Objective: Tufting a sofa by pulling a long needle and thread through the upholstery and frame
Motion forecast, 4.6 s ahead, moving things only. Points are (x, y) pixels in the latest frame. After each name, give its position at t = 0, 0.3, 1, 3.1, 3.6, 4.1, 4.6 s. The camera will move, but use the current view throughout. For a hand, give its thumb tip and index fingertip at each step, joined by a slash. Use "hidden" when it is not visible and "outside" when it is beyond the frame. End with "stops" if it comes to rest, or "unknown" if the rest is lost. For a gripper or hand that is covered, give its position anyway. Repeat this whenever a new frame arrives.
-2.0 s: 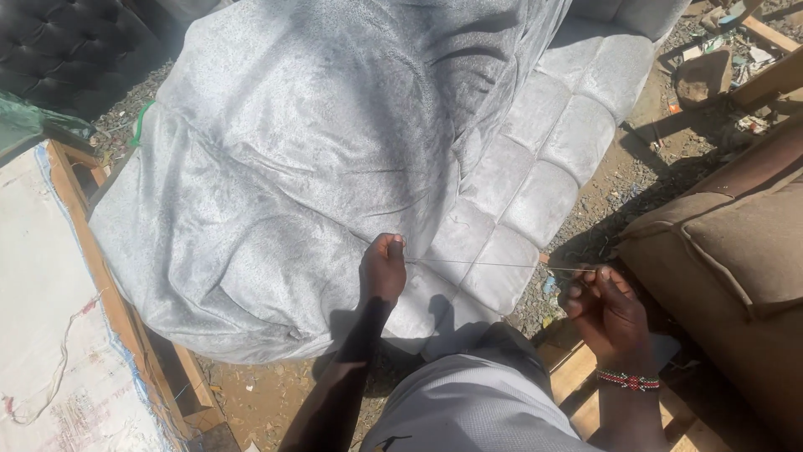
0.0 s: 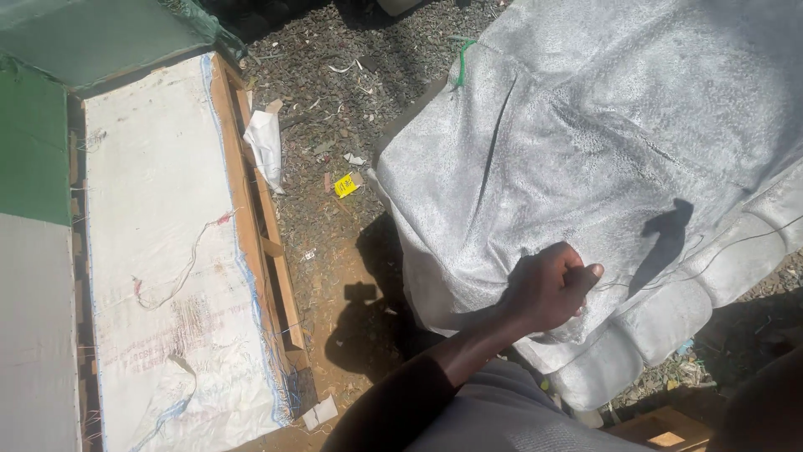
long tufting needle: hidden hidden (358, 172) (385, 34) (469, 96) (466, 48) (445, 37)
thin upholstery thread: (709, 261) hidden hidden hidden hidden (695, 207) (665, 191)
grey velvet upholstery fabric: (590, 163) (590, 163) (549, 170) (562, 132) (563, 133) (565, 124) (555, 123)
left hand: (589, 268)/(579, 276) (497, 302)/(527, 306) (373, 169)/(358, 177) (359, 92)/(349, 106) (406, 141)/(407, 125) (398, 128)/(385, 137) (440, 112)/(436, 130)

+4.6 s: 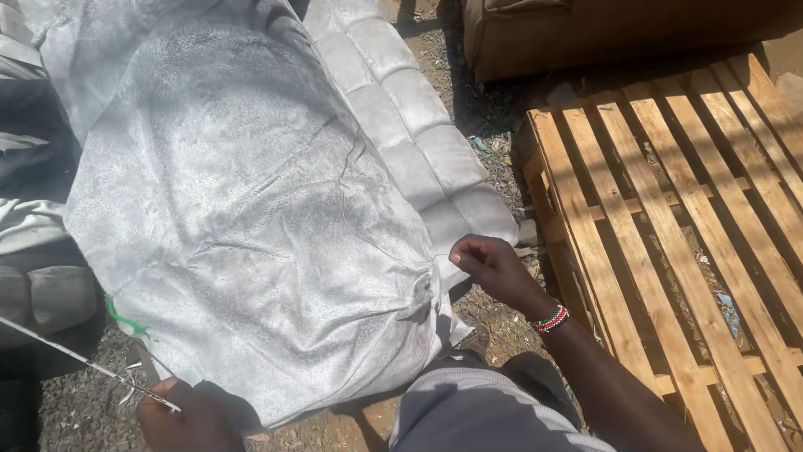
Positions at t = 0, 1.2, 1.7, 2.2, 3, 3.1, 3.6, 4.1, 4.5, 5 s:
long tufting needle: (83, 360) (538, 120) (441, 65) (392, 103) (377, 109) (380, 109) (379, 107) (372, 115) (369, 80) (362, 76)
thin upholstery thread: (344, 169) (344, 169) (344, 169) (326, 152) (325, 152) (327, 150) (336, 143) (342, 156) (251, 153) (247, 151)
grey velvet upholstery fabric: (251, 226) (280, 179) stops
left hand: (171, 373)/(195, 374) (431, 133)/(415, 122) (264, 74)/(205, 87) (256, 81)/(203, 86) (258, 74)/(207, 74) (259, 70)/(207, 72) (270, 46)/(208, 77) (276, 62)/(212, 95) (272, 74)/(216, 79) (264, 74)/(210, 77)
right hand: (451, 258)/(455, 270) (535, 118)/(532, 129) (480, 64)/(483, 76) (409, 94)/(412, 103) (394, 99)/(396, 105) (396, 99)/(397, 106) (393, 97)/(396, 105) (394, 105)/(391, 114) (390, 68)/(391, 73) (372, 71)/(378, 70)

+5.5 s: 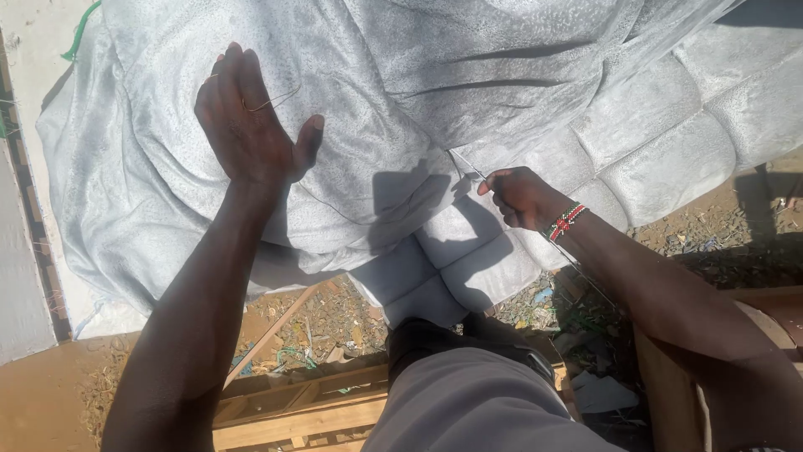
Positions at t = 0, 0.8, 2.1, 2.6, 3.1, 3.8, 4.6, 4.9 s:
long tufting needle: (478, 173) (476, 195) (466, 180) (465, 173) (453, 162) (467, 177) stops
thin upholstery thread: (272, 100) (276, 118) (267, 119) (268, 117) (260, 109) (271, 123) (262, 128) (261, 128)
left hand: (318, 118)/(249, 55) (309, 131)/(245, 78) (311, 125)/(241, 72) (310, 115)/(238, 64) (301, 100)/(231, 43) (312, 115)/(244, 60) stops
right hand: (496, 186)/(486, 193) (497, 211)/(482, 223) (485, 195)/(476, 204) (479, 196)/(486, 201) (468, 170)/(469, 183) (484, 190)/(493, 207) (485, 187)/(494, 207) (480, 180)/(489, 202)

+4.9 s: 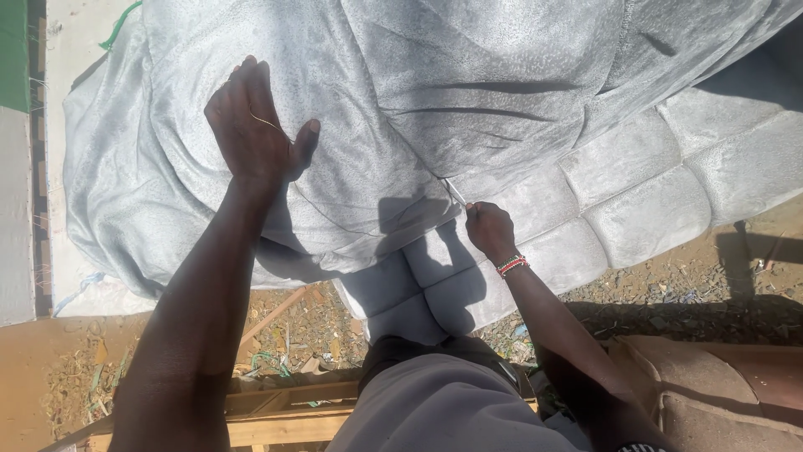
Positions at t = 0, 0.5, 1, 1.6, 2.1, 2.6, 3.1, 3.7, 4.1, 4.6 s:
thin upholstery thread: (271, 124) (283, 125) (273, 125) (288, 121) (284, 112) (448, 329) (453, 333) (459, 338) (436, 318) (440, 285)
left hand: (316, 121)/(262, 66) (333, 127)/(272, 65) (331, 129)/(272, 67) (335, 121)/(275, 68) (327, 112)/(267, 63) (454, 296)/(464, 287) (463, 318)/(474, 308) (435, 347)/(437, 340) (450, 316)/(452, 316) (448, 307)/(448, 304)
right hand: (471, 203)/(478, 225) (457, 191)/(458, 205) (453, 191)/(453, 201) (468, 191)/(469, 213) (464, 204)/(471, 194) (462, 318)/(445, 304) (451, 346)/(424, 312) (475, 328)/(474, 329) (458, 317)/(456, 320) (454, 316)/(455, 314)

